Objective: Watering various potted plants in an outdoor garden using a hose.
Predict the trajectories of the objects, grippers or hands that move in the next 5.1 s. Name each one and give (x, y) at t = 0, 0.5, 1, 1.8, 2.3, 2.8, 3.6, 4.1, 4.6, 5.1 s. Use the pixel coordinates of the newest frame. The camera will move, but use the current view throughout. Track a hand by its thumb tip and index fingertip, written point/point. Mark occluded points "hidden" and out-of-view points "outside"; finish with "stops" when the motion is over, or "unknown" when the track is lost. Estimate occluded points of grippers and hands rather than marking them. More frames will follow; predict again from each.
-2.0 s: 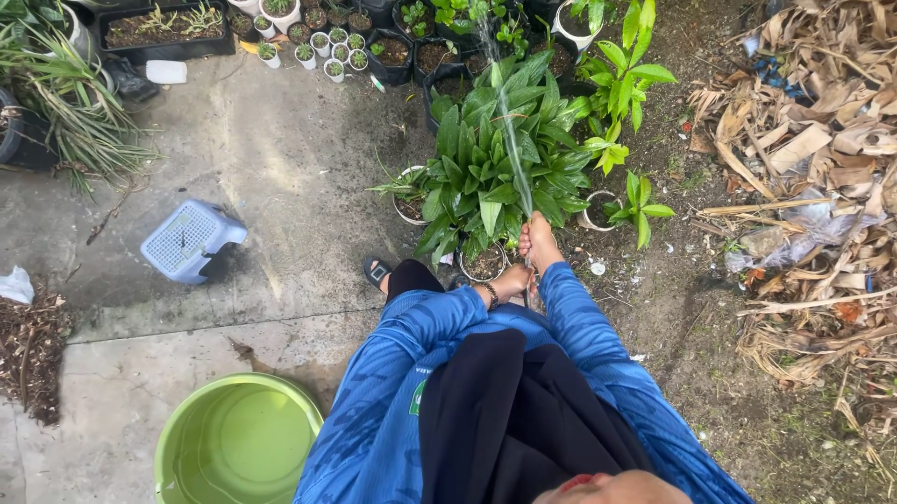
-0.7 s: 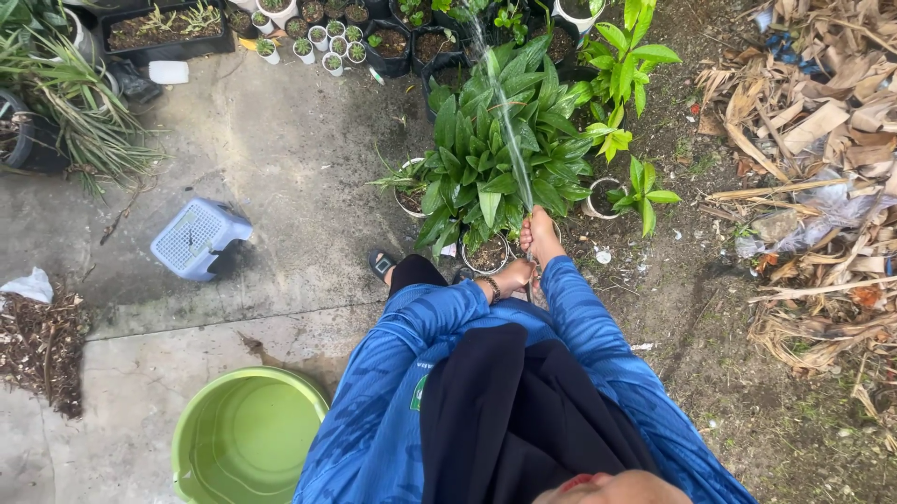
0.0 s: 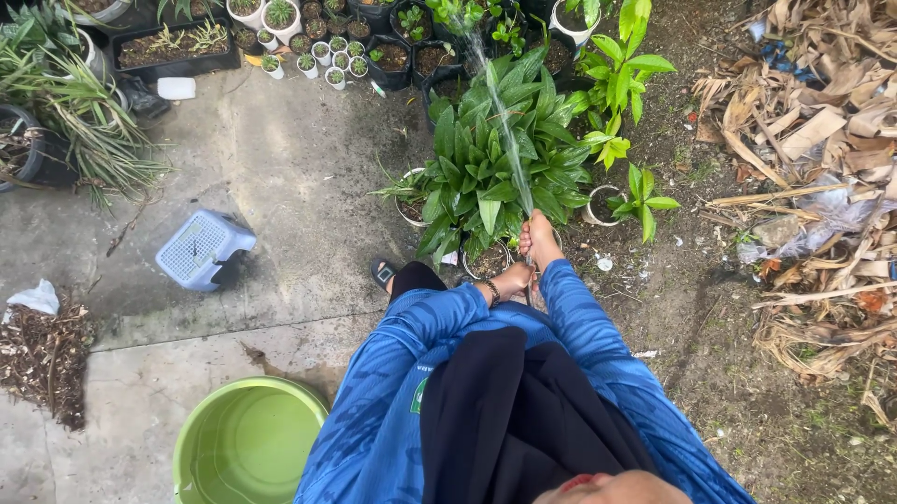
garden hose: (530, 272) (531, 271) (529, 269) (526, 272) (510, 273) (483, 271) (476, 271) (480, 270) stops
left hand: (540, 263)/(542, 277) (540, 263)/(542, 276) (539, 262)/(542, 275) (534, 264)/(536, 278) (518, 267)/(520, 278) (493, 264)/(493, 274) (483, 263)/(483, 276) (489, 262)/(487, 276) (495, 265)/(494, 279) (494, 266)/(493, 281)
right hand: (532, 210)/(530, 226) (532, 210)/(531, 225) (533, 209)/(529, 225) (530, 210)/(527, 228) (519, 211)/(513, 228) (496, 208)/(490, 224) (494, 209)/(486, 225) (502, 209)/(492, 224) (509, 214)/(498, 228) (509, 215)/(499, 229)

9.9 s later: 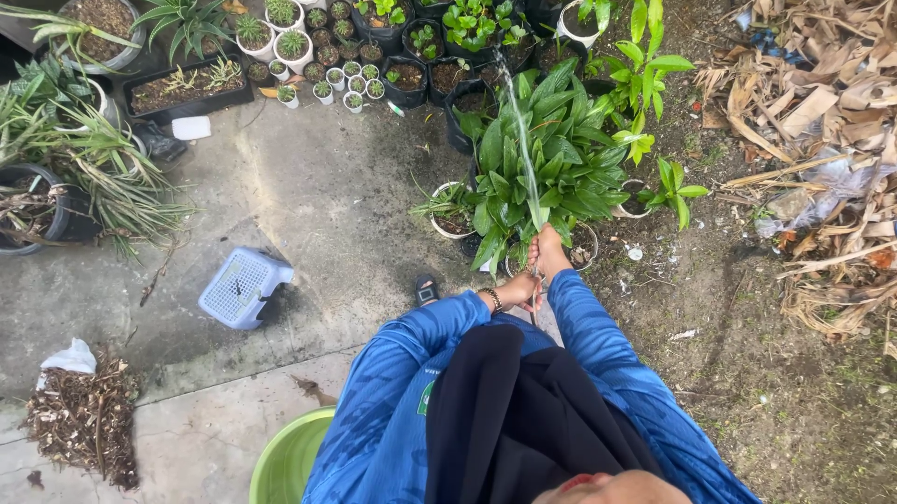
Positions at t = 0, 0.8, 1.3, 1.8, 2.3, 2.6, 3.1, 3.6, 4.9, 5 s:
garden hose: (535, 280) (534, 279) (519, 244) (485, 230) (474, 225) (470, 225) (462, 222) (442, 208) (430, 191) (429, 191)
left hand: (543, 275)/(545, 289) (541, 274)/(543, 289) (522, 243)/(525, 257) (489, 230)/(493, 244) (475, 224)/(481, 238) (472, 224)/(477, 238) (463, 222)/(469, 235) (444, 205)/(447, 219) (431, 191)/(427, 203) (430, 191)/(427, 203)
right hand: (542, 225)/(540, 239) (541, 223)/(536, 239) (524, 191)/(520, 206) (486, 178)/(484, 190) (480, 175)/(475, 186) (473, 175)/(469, 187) (466, 173)/(462, 187) (460, 163)/(454, 175) (460, 154)/(449, 160) (458, 154)/(447, 161)

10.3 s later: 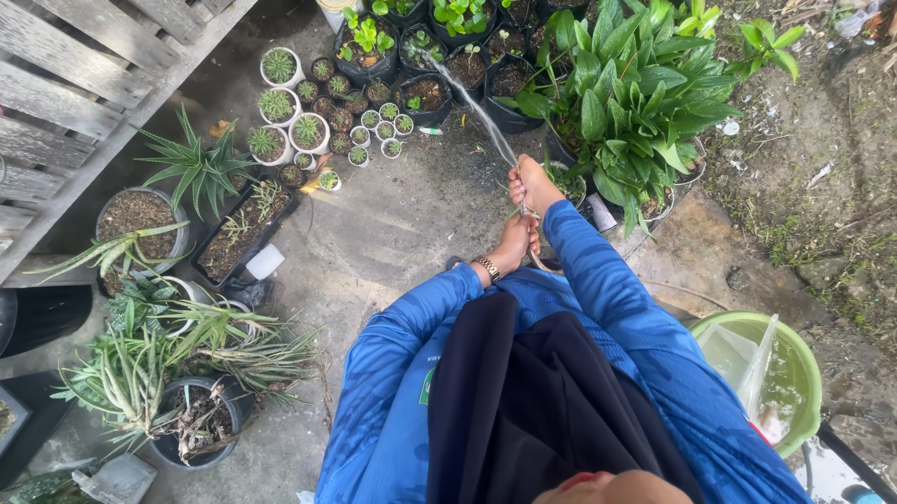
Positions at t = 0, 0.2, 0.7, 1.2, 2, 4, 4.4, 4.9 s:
garden hose: (524, 211) (525, 211) (526, 208) (533, 205) (562, 200) (599, 202) (596, 204) (591, 205)
left hand: (531, 213)/(536, 222) (532, 213)/(536, 222) (532, 211)/(537, 221) (538, 205)/(543, 214) (570, 195)/(575, 204) (448, 336)/(444, 339) (489, 377)/(483, 390) (446, 333)/(440, 331)
right hand: (516, 161)/(515, 175) (520, 160)/(516, 174) (519, 158)/(517, 171) (514, 154)/(515, 168) (533, 148)/(537, 167) (574, 146)/(576, 165) (571, 152)/(570, 170) (561, 148)/(561, 167)

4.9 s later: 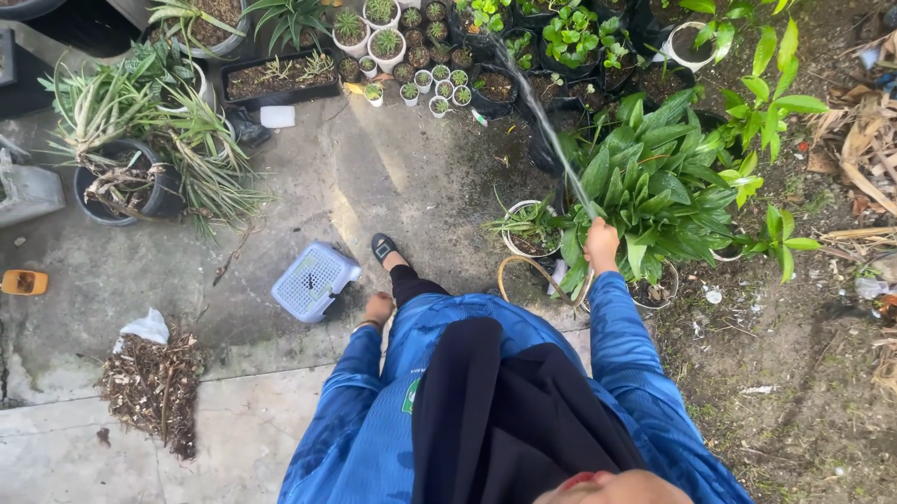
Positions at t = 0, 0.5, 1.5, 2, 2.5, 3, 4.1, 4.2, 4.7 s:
garden hose: (589, 280) (589, 276) (589, 275) (592, 271) (598, 269) (597, 269) (612, 278) (614, 281) (624, 296)
right hand: (600, 216)/(588, 232) (602, 212)/(592, 227) (602, 208)/(591, 228) (604, 206)/(594, 226) (608, 203)/(597, 224) (607, 203)/(597, 223) (627, 210)/(616, 230) (630, 217)/(619, 236) (642, 236)/(629, 256)

